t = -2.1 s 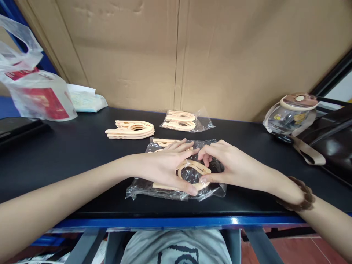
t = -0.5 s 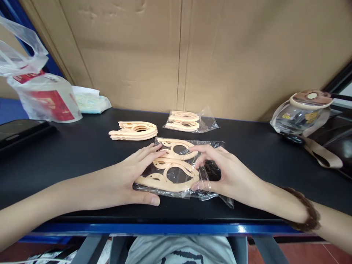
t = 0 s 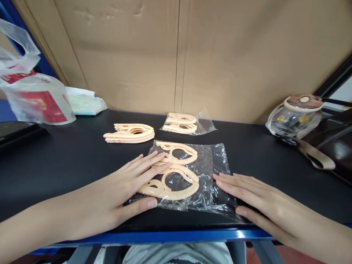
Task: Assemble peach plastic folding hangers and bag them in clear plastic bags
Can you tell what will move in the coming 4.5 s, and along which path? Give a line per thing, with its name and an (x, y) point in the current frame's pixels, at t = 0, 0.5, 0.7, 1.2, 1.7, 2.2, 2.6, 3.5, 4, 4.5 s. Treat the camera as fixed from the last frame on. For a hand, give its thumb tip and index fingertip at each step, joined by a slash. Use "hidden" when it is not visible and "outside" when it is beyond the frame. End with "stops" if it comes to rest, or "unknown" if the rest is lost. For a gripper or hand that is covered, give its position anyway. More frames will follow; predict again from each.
clear plastic bag with hangers: (186, 177) (186, 177) (186, 177) (186, 177) (186, 177) (186, 177) (186, 177) (192, 181) (188, 180) (188, 179)
peach folding hanger: (130, 129) (130, 129) (133, 128) (165, 118) (216, 135) (236, 162) (224, 157) (189, 157) (177, 156) (174, 155)
left hand: (154, 206)/(170, 165) (139, 138)/(138, 115) (132, 134)/(132, 118) (163, 131)/(164, 107) (189, 154)/(190, 110) (170, 158)/(173, 142) (170, 160)/(172, 142) (177, 168)/(177, 147) (176, 167)/(177, 146) (173, 165)/(181, 146)
right hand: (239, 211)/(215, 183) (245, 127)/(228, 121) (228, 115)/(215, 113) (200, 140)/(194, 118) (220, 153)/(216, 120) (241, 173)/(232, 145) (228, 170)/(222, 142) (215, 165)/(218, 128) (203, 160)/(201, 136) (210, 154)/(201, 129)

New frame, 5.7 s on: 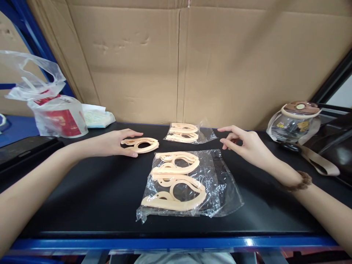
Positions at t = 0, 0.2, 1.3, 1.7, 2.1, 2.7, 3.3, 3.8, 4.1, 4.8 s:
clear plastic bag with hangers: (189, 183) (189, 183) (189, 183) (189, 183) (188, 183) (184, 184) (181, 187) (182, 186) (183, 186) (188, 179)
peach folding hanger: (139, 143) (138, 141) (231, 143) (244, 173) (225, 179) (216, 185) (201, 188) (179, 191) (174, 193) (181, 187)
left hand: (140, 152)/(143, 136) (141, 151)/(142, 133) (202, 161)/(200, 128) (194, 159)/(201, 157) (191, 150)/(200, 156) (180, 160)/(189, 153) (168, 203)/(193, 159) (172, 203)/(193, 158) (180, 203)/(193, 157) (178, 209)/(198, 161)
right hand: (222, 141)/(218, 133) (222, 141)/(218, 134) (233, 162)/(224, 130) (257, 187)/(231, 157) (240, 197)/(216, 164) (228, 207)/(208, 170) (216, 217)/(193, 172) (208, 201)/(192, 165) (208, 200)/(192, 164) (207, 184)/(196, 157)

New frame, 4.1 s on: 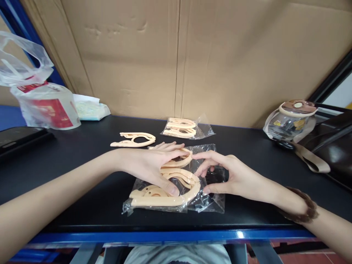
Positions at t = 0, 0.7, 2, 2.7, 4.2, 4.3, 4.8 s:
clear plastic bag with hangers: (179, 180) (184, 173) (191, 173) (193, 181) (193, 174) (193, 175) (192, 177)
peach folding hanger: (169, 187) (177, 181) (179, 187) stops
peach folding hanger: (134, 139) (134, 139) (140, 137) (202, 163) (234, 163) (229, 165) (201, 164)
left hand: (175, 196)/(190, 152) (173, 203)/(194, 156) (149, 141)/(140, 137) (202, 182)/(204, 146) (182, 148)/(184, 146) (183, 149)/(185, 146) (189, 170)/(193, 149)
right hand: (203, 194)/(189, 158) (203, 178)/(193, 152) (229, 184)/(236, 181) (211, 185)/(200, 142) (243, 174)/(224, 145) (240, 178)/(220, 148) (216, 182)/(202, 145)

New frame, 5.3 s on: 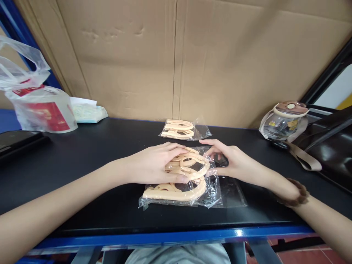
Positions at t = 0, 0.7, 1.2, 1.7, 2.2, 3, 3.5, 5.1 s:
clear plastic bag with hangers: (190, 178) (187, 181) (185, 206) (187, 180) (185, 181) (201, 184) (212, 153) (200, 118)
peach folding hanger: (184, 166) (176, 178) hidden hidden hidden hidden hidden hidden
left hand: (190, 181)/(194, 153) (188, 173)/(182, 154) (172, 152)/(171, 146) (171, 154)/(172, 161) (177, 171)/(186, 170) (194, 200)/(199, 154) (195, 150)/(190, 119) (177, 130)/(169, 124)
right hand: (207, 173)/(198, 142) (215, 152)/(209, 134) (211, 159)/(204, 142) (218, 159)/(210, 163) (216, 166)/(218, 169) (210, 169)/(202, 165) (223, 146)/(214, 134) (203, 119)/(208, 118)

